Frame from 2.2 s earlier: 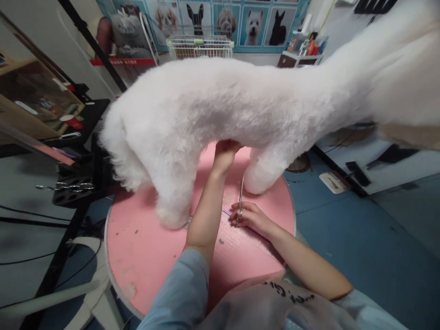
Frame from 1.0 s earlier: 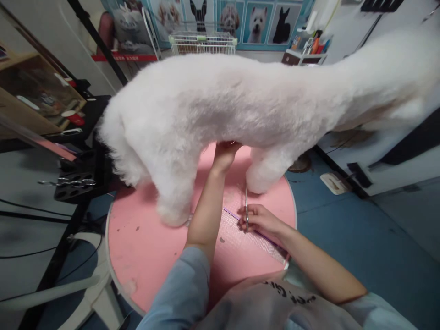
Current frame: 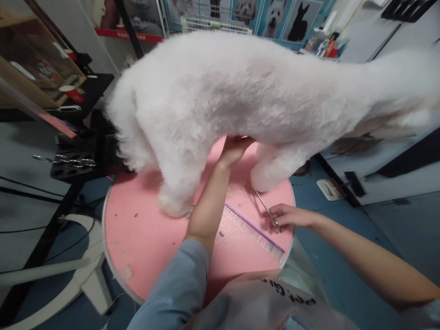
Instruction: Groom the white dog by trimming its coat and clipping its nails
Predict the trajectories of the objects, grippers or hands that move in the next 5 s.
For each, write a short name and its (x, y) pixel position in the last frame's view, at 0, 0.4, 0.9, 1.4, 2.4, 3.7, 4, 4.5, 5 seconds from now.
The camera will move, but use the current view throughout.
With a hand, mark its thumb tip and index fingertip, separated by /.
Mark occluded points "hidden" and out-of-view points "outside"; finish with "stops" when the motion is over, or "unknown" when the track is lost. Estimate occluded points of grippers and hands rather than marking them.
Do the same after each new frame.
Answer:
silver grooming scissors: (267, 211) (264, 216) (255, 183) (249, 178) (243, 187) (244, 189) (244, 190) (242, 198) (245, 204)
left hand: (257, 138)/(253, 131) (256, 137)/(253, 134) (255, 137)/(252, 140) (255, 137)/(251, 140) unknown
right hand: (271, 228)/(266, 225) (268, 235)/(262, 228) (241, 205)/(243, 195) (234, 192)/(240, 186) (232, 198)/(235, 196) (232, 202)/(236, 197) (232, 203)/(235, 198) (233, 205)/(234, 204) (237, 212)/(238, 211)

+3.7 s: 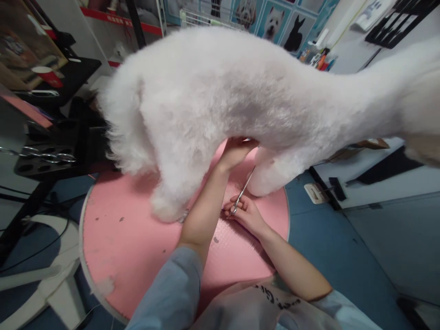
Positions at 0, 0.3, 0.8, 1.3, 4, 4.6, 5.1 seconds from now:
silver grooming scissors: (242, 192) (242, 194) (239, 201) (242, 208) (282, 262) (272, 202) (270, 194)
purple metal comb: (245, 238) (245, 238) (245, 238) (245, 238) (276, 253) (288, 205) (285, 194)
left hand: (257, 142)/(258, 143) (257, 142)/(257, 144) (257, 143)/(257, 143) (258, 143)/(258, 143) (207, 136)/(207, 132) (216, 129)/(212, 132) (216, 129)/(212, 137)
right hand: (230, 206)/(233, 201) (229, 207)/(233, 202) (231, 209)/(231, 208) (235, 216)/(234, 215) (280, 264)/(279, 267) (255, 194)/(252, 195) (253, 183)/(251, 184)

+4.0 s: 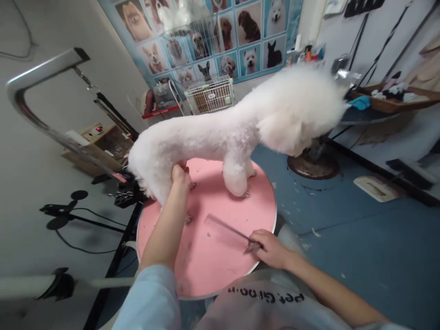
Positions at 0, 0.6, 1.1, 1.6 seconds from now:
silver grooming scissors: (252, 246) (231, 195) (228, 190) (226, 188)
purple metal comb: (231, 231) (230, 193) (222, 185) (213, 180)
right hand: (248, 246)/(250, 250) (211, 191)/(214, 193) (209, 184)/(214, 185) (207, 189)/(213, 189)

